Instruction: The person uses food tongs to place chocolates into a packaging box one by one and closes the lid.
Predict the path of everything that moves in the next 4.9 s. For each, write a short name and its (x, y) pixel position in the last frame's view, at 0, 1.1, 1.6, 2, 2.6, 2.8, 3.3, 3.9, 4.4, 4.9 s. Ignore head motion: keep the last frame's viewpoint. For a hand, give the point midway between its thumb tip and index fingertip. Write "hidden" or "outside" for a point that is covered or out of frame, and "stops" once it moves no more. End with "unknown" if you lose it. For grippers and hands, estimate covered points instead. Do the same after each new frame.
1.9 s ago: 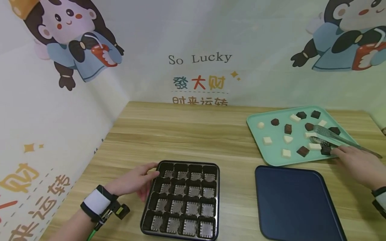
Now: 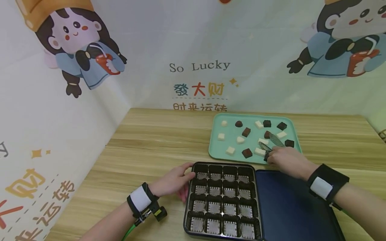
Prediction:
mint green tray: (254, 139) (246, 145) stops
metal food tongs: (278, 147) (281, 159) (278, 156) (277, 155) (284, 152) (289, 153) (289, 160) (276, 160) (271, 148) (217, 162)
dark square chocolate: (268, 157) (263, 163) (262, 164) (262, 164) (262, 164) (262, 164) (262, 164) (261, 164) (254, 151) (204, 167)
dark square chocolate: (267, 124) (259, 127) stops
dark square chocolate: (282, 126) (273, 129) stops
dark square chocolate: (289, 143) (282, 147) stops
white heart-shaped chocolate: (241, 140) (233, 147) stops
white round chocolate: (224, 123) (215, 130) stops
white square chocolate: (221, 137) (213, 144) stops
white square chocolate: (230, 151) (224, 159) stops
left hand: (193, 166) (185, 151) (194, 154) (195, 154) (194, 154) (192, 156) (194, 163) (194, 162) (194, 162) (195, 167)
right hand: (261, 162) (269, 154) (270, 157) (268, 158) (273, 153) (279, 153) (280, 158) (271, 157) (265, 149) (219, 157)

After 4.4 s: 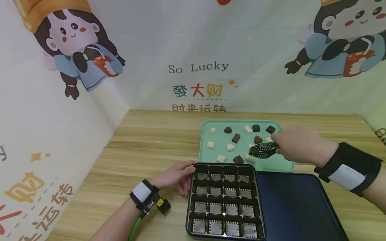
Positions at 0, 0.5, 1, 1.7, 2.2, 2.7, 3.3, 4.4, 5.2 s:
metal food tongs: (271, 148) (217, 162) (202, 176) (221, 154) (234, 140) (274, 118) (265, 121) (227, 164) (227, 164)
dark square chocolate: (254, 151) (204, 168) hidden hidden (202, 176) stops
dark square chocolate: (256, 128) (256, 128) (256, 128) (256, 128) (256, 128) (256, 128) (257, 128) (211, 170) (215, 175)
left hand: (194, 163) (195, 168) (195, 169) (191, 179) (194, 169) stops
right hand: (265, 149) (219, 157) (200, 157) (203, 169) (237, 136) (269, 117) (260, 116) (228, 159) (210, 162)

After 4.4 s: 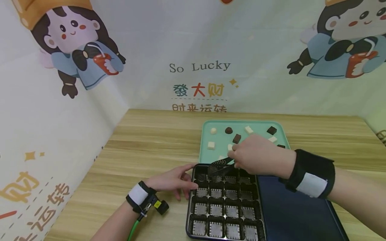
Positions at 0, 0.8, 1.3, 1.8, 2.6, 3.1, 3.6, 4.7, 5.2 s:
metal food tongs: (228, 165) (229, 165) (229, 164) (287, 125) (282, 127) (280, 126) (252, 159) (232, 174) (286, 147)
dark square chocolate: (212, 171) (216, 176) stops
dark square chocolate: (272, 131) (272, 131) (272, 131) (272, 131) (272, 130) (264, 130) (234, 164) hidden (232, 179)
right hand: (229, 160) (211, 163) (234, 157) (282, 129) (281, 125) (275, 129) (249, 156) (229, 159) (281, 149)

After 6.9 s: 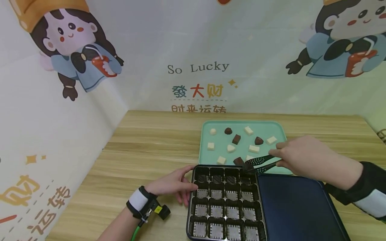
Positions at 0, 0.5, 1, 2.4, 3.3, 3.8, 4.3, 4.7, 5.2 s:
metal food tongs: (266, 163) (248, 175) (245, 179) (239, 143) (217, 175) (199, 192) (199, 190) (198, 189) (233, 138)
dark square chocolate: (248, 167) hidden hidden (245, 181) stops
white heart-shaped chocolate: (231, 149) (231, 149) (231, 149) (230, 149) (203, 181) (197, 189) (199, 191) (200, 192) (201, 194)
right hand: (265, 159) (247, 162) (242, 163) (240, 137) (220, 167) (202, 178) (195, 179) (199, 176) (230, 142)

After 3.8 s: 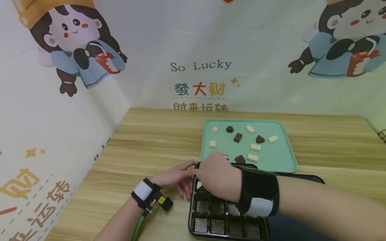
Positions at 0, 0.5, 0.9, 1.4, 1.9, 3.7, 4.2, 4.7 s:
metal food tongs: (201, 188) (201, 187) (201, 185) (235, 136) (226, 128) (229, 181) (223, 185) (216, 189)
white round chocolate: (215, 129) (215, 129) (215, 129) (215, 129) (214, 129) (216, 187) hidden hidden
right hand: (205, 175) (198, 176) (202, 173) (233, 139) (226, 129) (232, 173) (214, 177) (218, 175)

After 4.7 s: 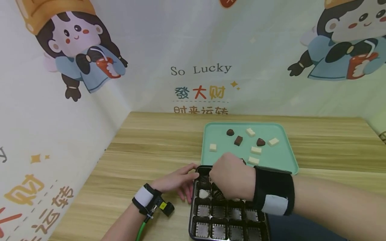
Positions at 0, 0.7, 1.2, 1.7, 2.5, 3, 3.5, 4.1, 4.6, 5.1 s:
metal food tongs: (217, 192) (232, 139) (222, 142) (239, 132) (251, 185) (237, 192) (235, 197) (242, 147) (228, 152) (234, 147)
white square chocolate: (213, 147) (213, 147) (213, 147) (221, 134) (235, 189) (232, 191) (233, 193) stops
right hand: (219, 178) (230, 140) (223, 139) (236, 134) (252, 181) (238, 176) (231, 178) (239, 145) (225, 141) (235, 140)

